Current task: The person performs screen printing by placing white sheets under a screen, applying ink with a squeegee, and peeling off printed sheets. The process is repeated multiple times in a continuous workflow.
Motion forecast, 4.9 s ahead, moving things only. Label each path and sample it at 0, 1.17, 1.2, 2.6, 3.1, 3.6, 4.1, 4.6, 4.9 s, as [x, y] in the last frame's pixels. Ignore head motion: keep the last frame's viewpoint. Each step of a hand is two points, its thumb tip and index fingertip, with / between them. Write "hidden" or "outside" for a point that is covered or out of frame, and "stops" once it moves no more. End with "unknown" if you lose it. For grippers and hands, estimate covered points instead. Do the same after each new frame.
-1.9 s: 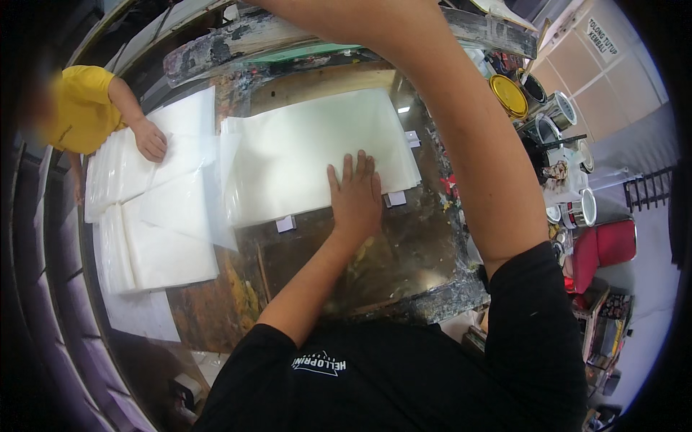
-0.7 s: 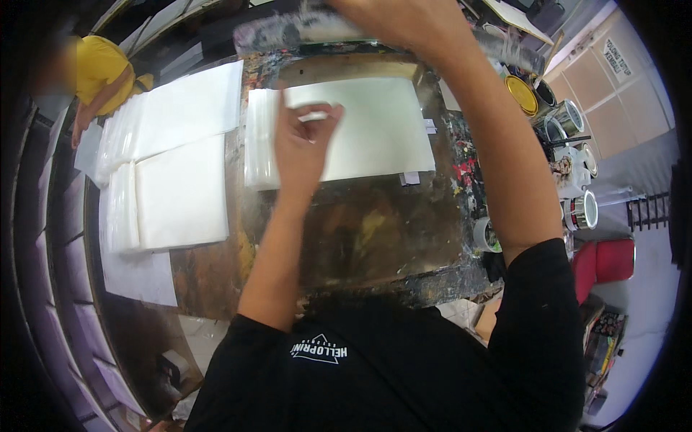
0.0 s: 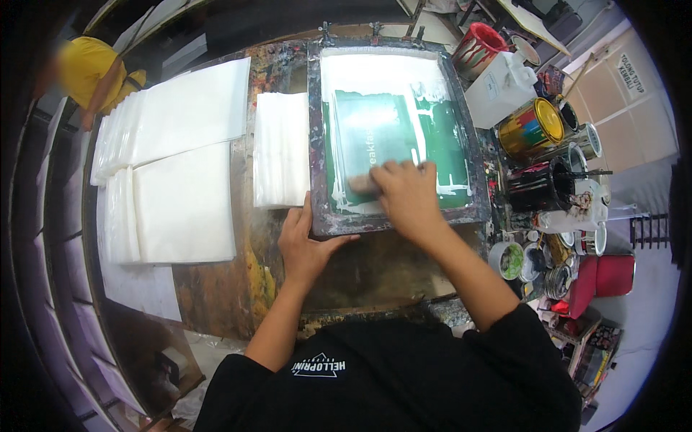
screen printing frame with green mesh: [391, 132] [423, 115] [425, 111] [430, 58] [427, 42] [435, 43] [414, 40] [398, 129] [390, 133]
wooden squeegee: [381, 183] [401, 142] [399, 123] outside outside outside [388, 112] [386, 188] [376, 156]
translucent white sheet: [292, 149] [292, 149] [292, 149] [222, 152] [111, 133] stops
left hand: [352, 237]/[308, 192] [345, 171]/[289, 135] [347, 170]/[289, 131] [331, 176]/[320, 143] [407, 187]/[402, 159] [405, 180]/[404, 153] [412, 178]/[397, 143] [354, 229]/[307, 185] [351, 239]/[308, 194]
right hand: [384, 192]/[376, 173] [357, 143]/[410, 123] [354, 128]/[412, 110] outside/[426, 20] outside outside outside/[424, 8] [393, 196]/[383, 180] [379, 166]/[371, 151]

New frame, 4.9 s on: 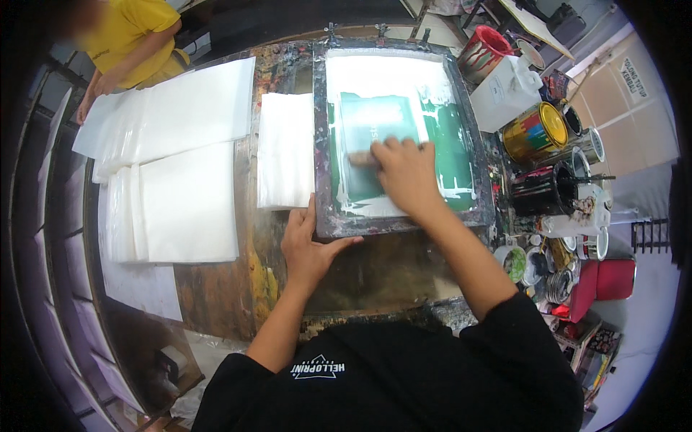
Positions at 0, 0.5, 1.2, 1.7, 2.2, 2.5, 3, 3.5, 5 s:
screen printing frame with green mesh: [397, 135] [399, 133] [443, 103] [438, 67] [428, 69] [437, 72] [441, 48] [445, 44] [400, 133]
wooden squeegee: [382, 158] [373, 82] [405, 73] [408, 3] [418, 16] [419, 19] hidden hidden [375, 83]
translucent white sheet: [294, 149] [294, 149] [294, 149] [294, 149] [377, 153] [296, 143] [76, 72] stops
left hand: [355, 240]/[312, 194] [358, 238]/[311, 191] [365, 180]/[301, 131] [375, 228]/[318, 184] [382, 191]/[325, 153] [250, 162]/[221, 149] [412, 189]/[410, 160] [417, 190]/[417, 162] [357, 241]/[313, 190]
right hand: [385, 168]/[377, 153] [375, 91]/[370, 78] [358, 77]/[428, 69] outside/[440, 29] [363, 13]/[434, 32] [364, 17]/[431, 31] outside/[440, 19] outside/[453, 15] [378, 89]/[372, 77]

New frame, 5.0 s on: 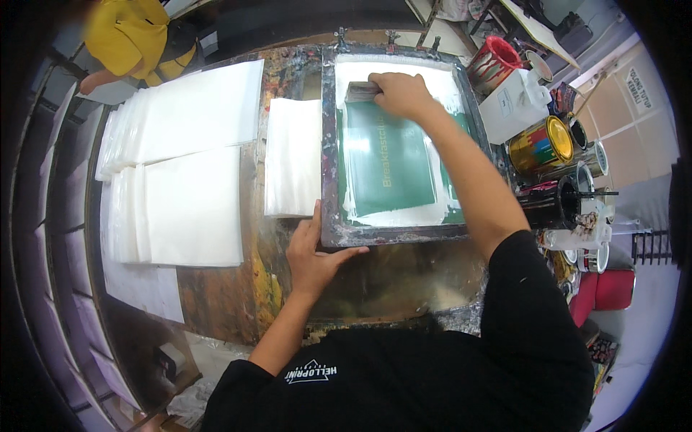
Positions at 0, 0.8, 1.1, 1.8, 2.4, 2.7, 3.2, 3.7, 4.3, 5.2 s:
screen printing frame with green mesh: [403, 144] [424, 131] [436, 93] [454, 80] [451, 73] [464, 60] [452, 56] [445, 58] [404, 142] [410, 142]
wooden squeegee: [378, 92] [414, 166] [428, 41] [416, 10] hidden hidden hidden hidden [389, 209] [401, 193]
translucent white sheet: [299, 157] [299, 157] [299, 157] [296, 146] [258, 173] stops
left hand: [360, 250]/[317, 200] [367, 199]/[310, 152] [309, 195]/[291, 189] [180, 162]/[168, 167] [417, 194]/[411, 164] [421, 187]/[417, 161] [417, 199]/[415, 172] [412, 183]/[389, 145] [358, 245]/[317, 199] [365, 230]/[311, 182]
right hand: [381, 98]/[375, 86] [381, 168]/[427, 153] [378, 41]/[449, 57] [361, 5]/[434, 29] outside/[445, 29] outside/[444, 7] outside/[448, 4] outside/[446, 29] [391, 217]/[386, 200] [385, 199]/[413, 177]

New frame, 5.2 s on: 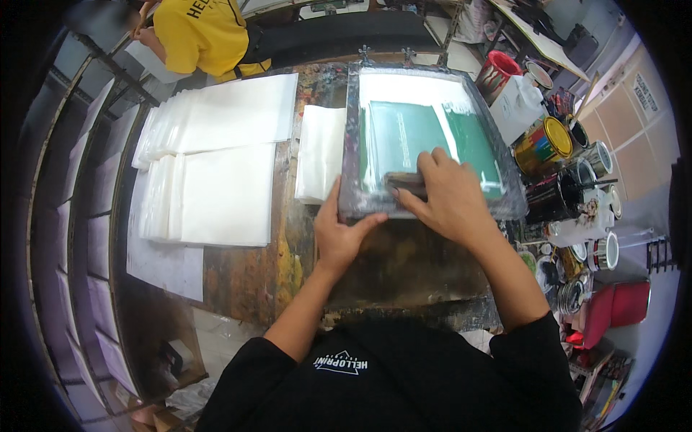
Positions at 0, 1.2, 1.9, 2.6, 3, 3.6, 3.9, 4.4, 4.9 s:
screen printing frame with green mesh: [425, 138] [459, 74] [460, 74] [455, 68] [456, 67] [449, 60] stops
wooden squeegee: [417, 181] [435, 26] [425, 16] [425, 16] [418, 12] hidden hidden hidden hidden
translucent white sheet: [325, 151] [264, 133] [261, 134] [261, 134] [261, 134] [261, 134] [261, 134] [261, 134] hidden
left hand: [385, 213]/[340, 171] [368, 159]/[356, 134] [431, 189]/[437, 164] [437, 173]/[444, 148] [451, 188]/[458, 161] [474, 210]/[483, 186] [462, 207]/[472, 189] [450, 238]/[460, 213] [334, 202]/[339, 188]
right hand: [403, 185]/[428, 168] [395, 16]/[447, 45] [389, 8]/[445, 40] [390, 6]/[444, 36] [390, 1]/[445, 32] outside/[444, 24] outside/[447, 28] outside/[448, 35] [389, 4]/[447, 40]

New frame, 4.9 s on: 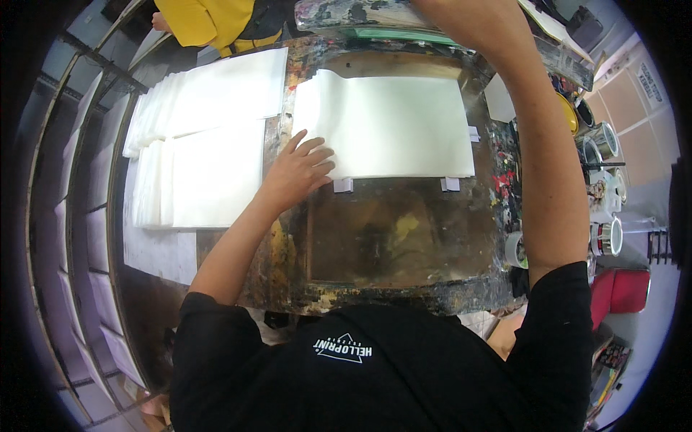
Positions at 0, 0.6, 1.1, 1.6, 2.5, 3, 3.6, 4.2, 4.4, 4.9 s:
screen printing frame with green mesh: [438, 27] [436, 26] [445, 29] [439, 31] [428, 89] [416, 117] [415, 115] [434, 91] [444, 57] [442, 25]
wooden squeegee: hidden hidden hidden hidden [413, 87] [402, 179] [392, 72] [413, 96] [409, 17] outside
translucent white sheet: [389, 125] [397, 130] [392, 133] [386, 134] [324, 127] [324, 127] [324, 127] [324, 127] [324, 127] [401, 124]
left hand: [326, 179]/[330, 164] [404, 97]/[382, 74] [430, 100]/[408, 77] [428, 106]/[407, 77] [371, 129]/[315, 87] [367, 214]/[336, 172] [373, 214]/[335, 169] [364, 141]/[311, 101] [327, 149]/[303, 137] [324, 124]/[316, 134]
right hand: outside/[437, 4] outside/[436, 2] outside outside [378, 82]/[419, 53] [409, 186]/[401, 170] [394, 76]/[392, 68] [379, 102]/[423, 84] [365, 27]/[427, 25] outside

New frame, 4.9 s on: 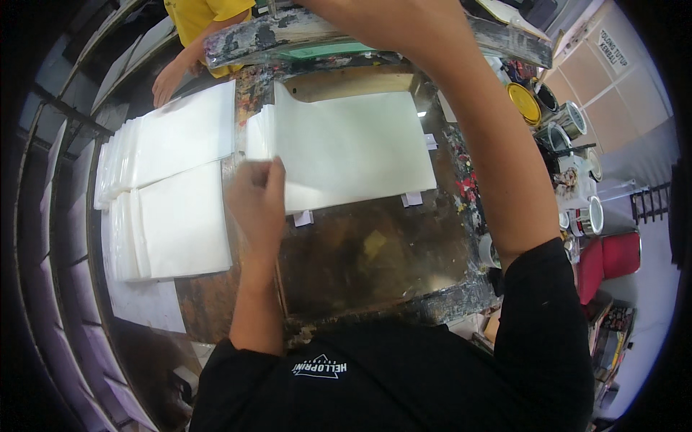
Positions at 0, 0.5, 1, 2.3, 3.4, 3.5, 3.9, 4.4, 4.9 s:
screen printing frame with green mesh: [373, 41] [384, 51] [378, 37] [369, 132] [375, 71] [372, 54] [378, 42] [385, 44] [373, 30]
wooden squeegee: [333, 19] outside hidden [342, 96] [332, 30] [327, 14] outside outside hidden
translucent white sheet: [351, 148] [209, 163] [204, 160] [204, 160] hidden hidden hidden hidden hidden
translucent white sheet: hidden [356, 148] [356, 148] [356, 148] [356, 148] [356, 148] [346, 141] [236, 156] [236, 156]
left hand: [274, 160]/[269, 170] [289, 176]/[283, 154] [428, 184]/[428, 160] [342, 241]/[295, 197] [286, 194]/[268, 190] [283, 197]/[271, 199] [262, 152]/[260, 166] [375, 182]/[368, 151] [434, 180]/[415, 150]
right hand: outside outside/[359, 12] outside/[372, 8] [347, 103]/[339, 90] [284, 49]/[354, 35] [280, 24]/[357, 27] outside/[363, 15] outside/[355, 8] outside

